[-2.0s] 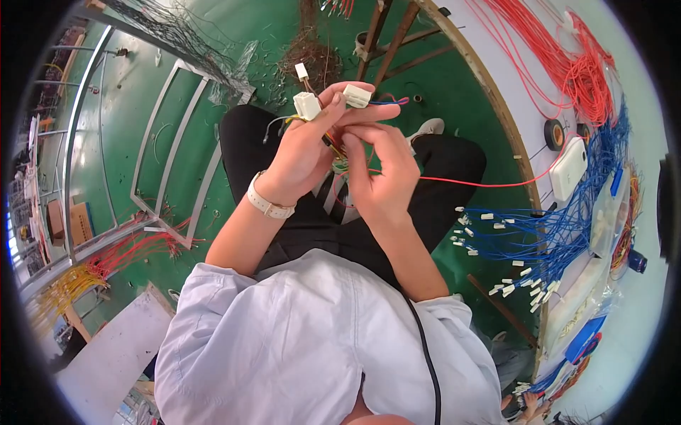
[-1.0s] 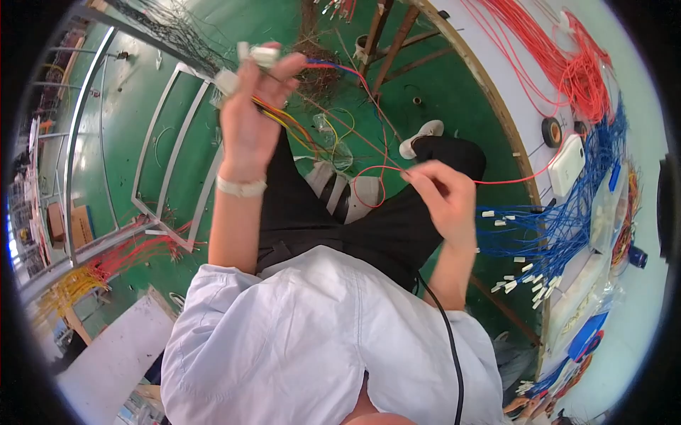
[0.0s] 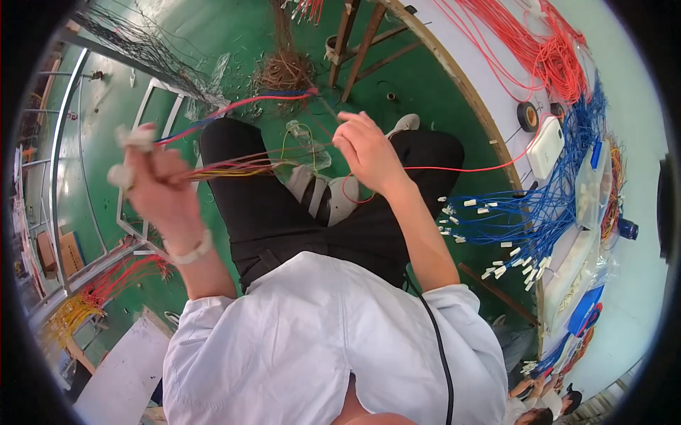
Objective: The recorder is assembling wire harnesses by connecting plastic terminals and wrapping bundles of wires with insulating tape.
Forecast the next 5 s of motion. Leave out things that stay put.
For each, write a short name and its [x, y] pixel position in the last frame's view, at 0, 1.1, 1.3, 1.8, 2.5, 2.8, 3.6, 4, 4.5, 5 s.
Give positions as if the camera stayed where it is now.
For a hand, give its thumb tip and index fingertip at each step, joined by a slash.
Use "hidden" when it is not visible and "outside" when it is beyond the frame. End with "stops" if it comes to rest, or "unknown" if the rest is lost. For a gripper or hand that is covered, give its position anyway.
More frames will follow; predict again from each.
multicolored wire harness with white connectors: [154, 157] [151, 156] [208, 120] [313, 115] [222, 99] [229, 97] [317, 115] [316, 114] [331, 125] [322, 127]
left hand: [134, 148]/[152, 128] [133, 141]/[146, 136] [197, 100]/[212, 96] [310, 105]/[318, 106] [182, 91]/[191, 102] [229, 80]/[245, 87] [312, 94]/[335, 113] [313, 95]/[336, 123] [335, 107]/[345, 128] [324, 113]/[338, 132]
right hand: [338, 146]/[342, 143] [356, 197]/[358, 205] [318, 188]/[328, 194] [334, 159]/[340, 169] [555, 256]/[545, 258] [578, 237]/[562, 233] [354, 114]/[356, 115] [354, 122]/[363, 119] [368, 132]/[374, 136] [361, 147]/[367, 148]

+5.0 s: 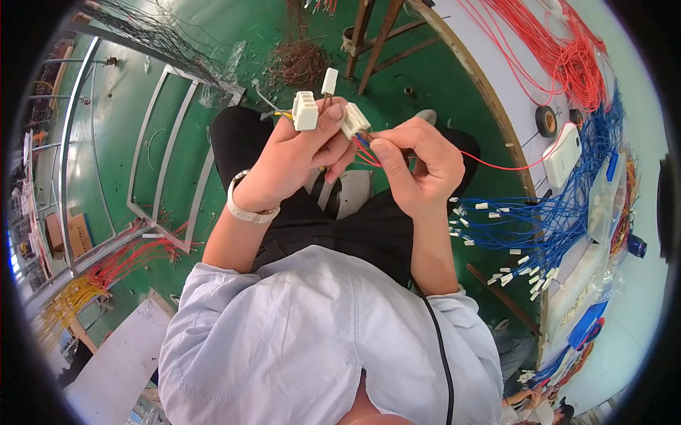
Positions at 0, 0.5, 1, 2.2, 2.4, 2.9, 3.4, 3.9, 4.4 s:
multicolored wire harness with white connectors: [334, 119] [330, 105] [325, 106] [315, 118] [242, 98] [296, 106] [321, 112] [334, 118] [342, 119]
left hand: [337, 104]/[351, 125] [330, 73]/[368, 95] [326, 83]/[370, 91] [313, 96]/[327, 109] [234, 81]/[255, 88] [287, 87]/[314, 105] [315, 90]/[344, 115] [345, 112]/[348, 123] [348, 111]/[359, 124]
right hand: [374, 142]/[381, 144] [368, 153]/[393, 154] [338, 153]/[346, 144] [380, 178]/[393, 185] [486, 220]/[481, 228] [362, 141]/[374, 132] [366, 119]/[373, 115] [375, 129]/[381, 127] [384, 125]/[388, 130]

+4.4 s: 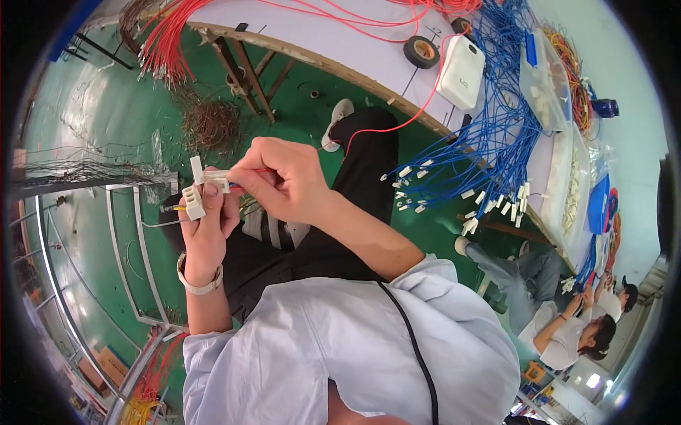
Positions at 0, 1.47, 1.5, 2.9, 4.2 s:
multicolored wire harness with white connectors: [208, 189] [217, 156] [211, 158] [220, 172] [235, 190]
black insulating tape roll: [421, 52] [247, 184] [245, 189] [257, 214] [263, 215]
left hand: [211, 179]/[229, 180] [205, 153]/[239, 143] [203, 153]/[238, 145] [220, 163]/[244, 167] [237, 181]/[244, 183]
right hand: [238, 173]/[245, 175] [272, 205]/[269, 166] [269, 212]/[265, 175] [250, 203]/[252, 195] [244, 167]/[247, 162]

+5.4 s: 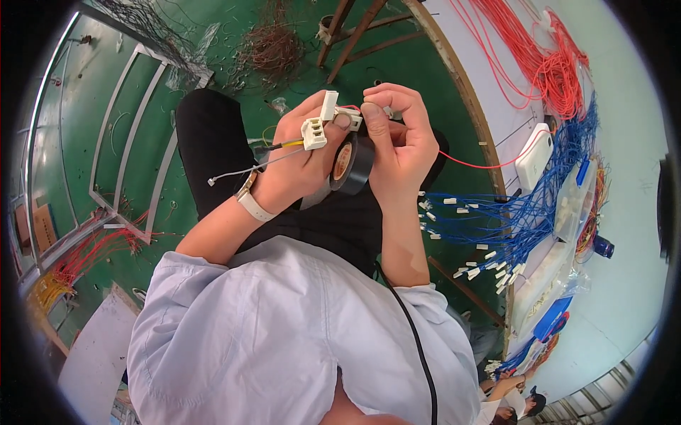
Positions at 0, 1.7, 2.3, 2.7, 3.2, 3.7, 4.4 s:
multicolored wire harness with white connectors: [333, 123] [337, 140] [333, 136] [334, 144] [341, 152] [337, 139] [323, 116]
black insulating tape roll: [351, 163] [348, 168] [346, 171] [346, 173] [352, 179] [348, 177] hidden
left hand: [344, 119]/[345, 127] [345, 133]/[341, 126] [342, 131]/[341, 130] [342, 139]/[334, 140] [346, 156]/[341, 145] [342, 148]/[345, 140] [332, 112]/[329, 123]
right hand: [369, 105]/[370, 103] [368, 119]/[374, 115] [365, 119]/[368, 116] [366, 121]/[370, 114] [380, 126]/[383, 104] [359, 146]/[355, 124] [337, 145]/[370, 104]

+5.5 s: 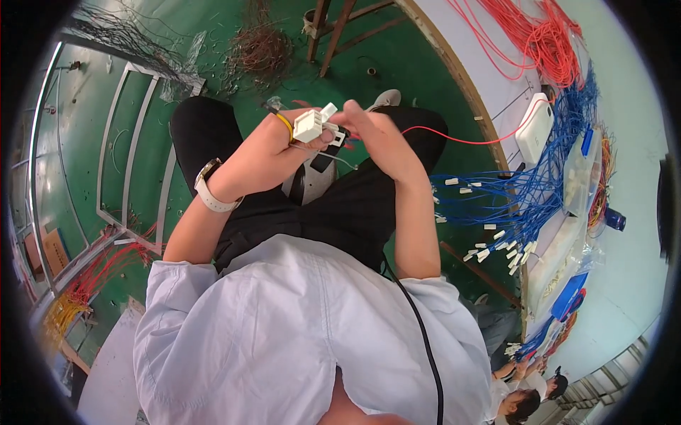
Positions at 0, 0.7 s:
multicolored wire harness with white connectors: [322, 130] [313, 146]
left hand: [326, 135]/[325, 136] [303, 160]/[311, 156]
right hand: [347, 108]/[339, 114] [344, 126]/[336, 97]

